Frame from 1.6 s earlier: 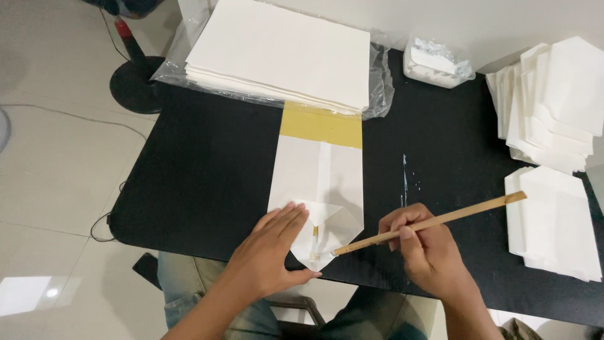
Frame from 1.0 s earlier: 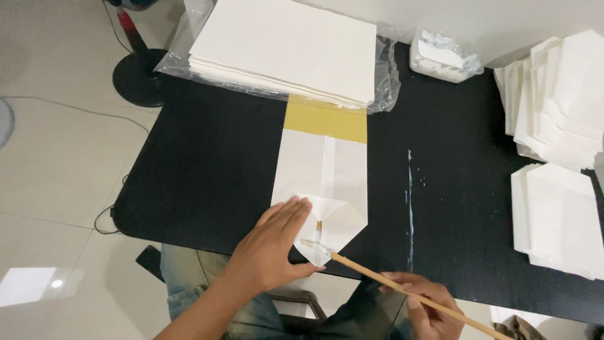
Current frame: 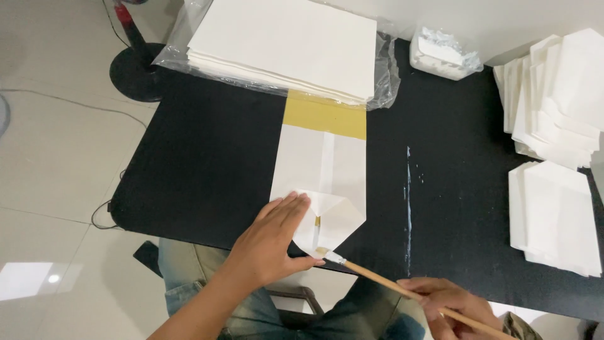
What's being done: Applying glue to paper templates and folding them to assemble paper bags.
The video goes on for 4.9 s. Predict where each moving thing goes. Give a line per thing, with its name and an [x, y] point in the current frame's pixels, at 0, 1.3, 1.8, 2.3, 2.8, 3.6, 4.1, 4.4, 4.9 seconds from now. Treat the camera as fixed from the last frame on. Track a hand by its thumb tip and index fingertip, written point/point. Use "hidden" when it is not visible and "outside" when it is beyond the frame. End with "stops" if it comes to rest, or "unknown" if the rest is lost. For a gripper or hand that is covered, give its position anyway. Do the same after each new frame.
wooden glue brush: [415, 297] [431, 235] [432, 240] [432, 243] [439, 248] [451, 249] [451, 249] [438, 249] [474, 253]
left hand: [320, 264]/[310, 201] [317, 268]/[310, 203] [316, 272]/[310, 203] [317, 274]/[312, 204] stops
right hand: [444, 325]/[426, 304] [415, 232]/[407, 236] [409, 237]/[402, 237] [410, 242]/[403, 240] [415, 247]/[407, 243] [417, 246]/[413, 242] [416, 248]/[410, 245] [409, 249]/[407, 248] [447, 249]/[445, 248]

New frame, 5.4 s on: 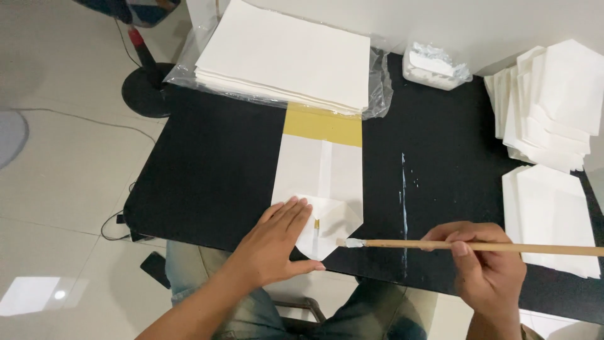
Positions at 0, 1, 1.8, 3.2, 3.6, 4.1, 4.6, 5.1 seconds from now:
wooden glue brush: [472, 246] [432, 215] [452, 221] [544, 102] [478, 67] [463, 80] stops
folded white paper bag: [318, 194] [318, 193] [319, 194] [323, 188] [322, 191] [326, 180] [323, 188] [320, 192]
left hand: [322, 268]/[312, 208] [312, 259]/[307, 203] [313, 261]/[308, 204] [316, 248]/[315, 202] [315, 233]/[314, 192] [320, 224]/[327, 181] [316, 220]/[321, 218] [319, 267]/[313, 225]
right hand: [454, 241]/[450, 237] [412, 214]/[408, 218] [426, 220]/[422, 223] [531, 96]/[528, 94] [470, 65]/[471, 64] [455, 72]/[463, 70] [422, 145]/[442, 130] [333, 252]/[330, 228]

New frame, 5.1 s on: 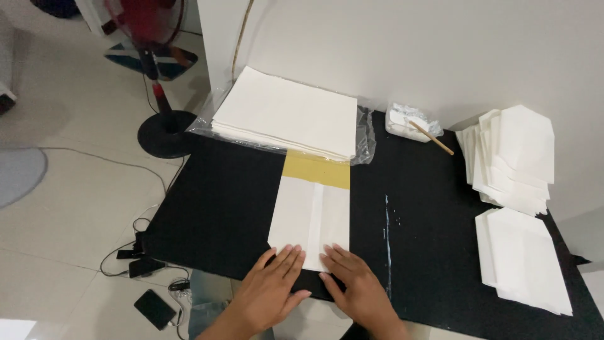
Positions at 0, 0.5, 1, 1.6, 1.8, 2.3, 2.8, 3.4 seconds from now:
folded white paper bag: [311, 224] [299, 263] [299, 266] [303, 280] [304, 281] [296, 321] [302, 307] [302, 300]
yellow cardboard template: [317, 170] [313, 189] [310, 190] [322, 194] [320, 220] [306, 253] [310, 246] [316, 224]
left hand: [309, 292]/[305, 254] [276, 324]/[272, 291] [288, 300]/[304, 333] [297, 320]/[295, 319] [298, 318]/[302, 324] [300, 308]/[297, 314] [294, 304]/[295, 319] [293, 318]/[292, 316]
right hand: [322, 278]/[319, 256] [312, 317]/[314, 293] [314, 194]/[334, 177] [341, 182]/[359, 177] [353, 197]/[360, 224] [306, 255]/[323, 210] [296, 205]/[323, 194] [314, 164]/[340, 181]

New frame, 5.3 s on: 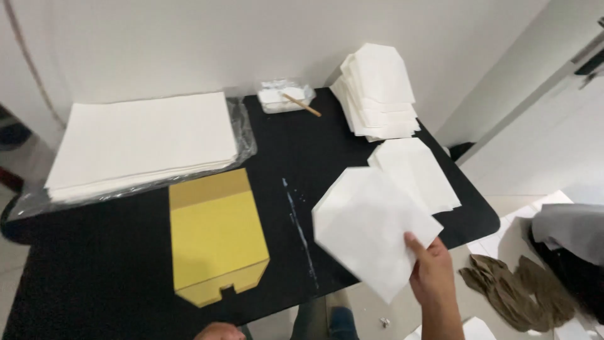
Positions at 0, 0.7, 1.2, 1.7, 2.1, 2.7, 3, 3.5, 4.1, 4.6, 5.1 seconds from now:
folded white paper bag: [374, 229] [416, 194] [429, 175] stops
yellow cardboard template: [217, 236] [217, 236] [217, 236] [218, 266] [222, 256] [219, 242] [219, 238] [216, 224] stops
right hand: [408, 236]/[409, 226] [440, 185]/[484, 196] [311, 245]/[323, 217] [231, 273]/[261, 230] [222, 260]/[232, 220] [221, 209]/[232, 191] [225, 182]/[234, 171] [217, 160]/[221, 144] [221, 156]/[211, 144] [212, 161]/[205, 145] [217, 151]/[212, 144]

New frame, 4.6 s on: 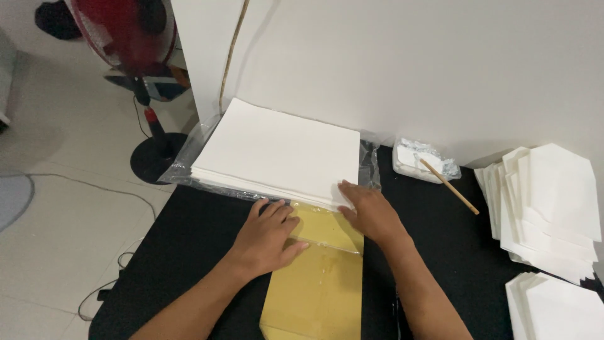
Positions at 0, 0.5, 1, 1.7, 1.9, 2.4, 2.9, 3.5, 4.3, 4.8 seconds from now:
yellow cardboard template: [317, 277] [317, 277] [317, 277] [317, 277] [317, 277] [317, 277] [317, 277] [317, 277] [317, 277] [342, 275]
flat white paper sheet: [281, 151] [281, 151] [281, 151] [281, 151] [281, 151] [281, 151] [281, 151] [282, 148] [274, 158] [223, 259]
left hand: [304, 247]/[296, 223] [305, 252]/[299, 226] [306, 256]/[300, 227] [307, 257]/[300, 228] [307, 257]/[300, 228] [306, 257]/[300, 228] [306, 257]/[300, 228] [305, 257]/[301, 227] [288, 222]/[290, 197] [214, 332]/[224, 323]
right hand: [341, 210]/[339, 189] [349, 201]/[344, 190] [351, 200]/[345, 190] [353, 200]/[346, 189] [353, 197]/[346, 188] [352, 202]/[346, 189] [351, 200]/[346, 189] [353, 200]/[346, 190] [346, 232]/[337, 214] outside

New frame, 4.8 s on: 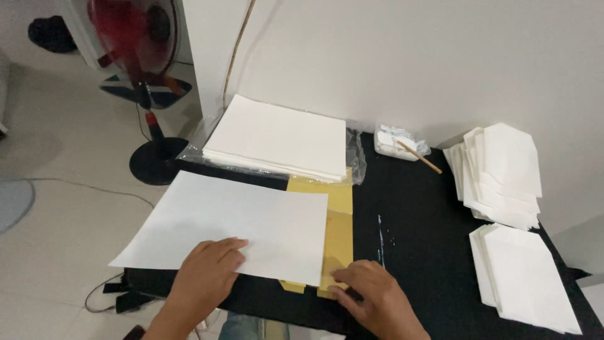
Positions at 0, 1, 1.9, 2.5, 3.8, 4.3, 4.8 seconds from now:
yellow cardboard template: [336, 231] [317, 204] [305, 230] [303, 233] [304, 238] stops
flat white paper sheet: [231, 229] [202, 269] [266, 260] [275, 259] [286, 254] stops
left hand: [234, 268]/[242, 261] [207, 304]/[209, 294] [259, 284]/[257, 256] [255, 277]/[251, 250] [269, 283]/[266, 253] [259, 277]/[268, 272] [252, 278]/[262, 277]
right hand: [333, 290]/[333, 276] [354, 232]/[352, 228] [334, 270]/[331, 268] [325, 277]/[323, 276] [326, 291]/[325, 288] [326, 285]/[331, 280] [321, 285]/[328, 276]

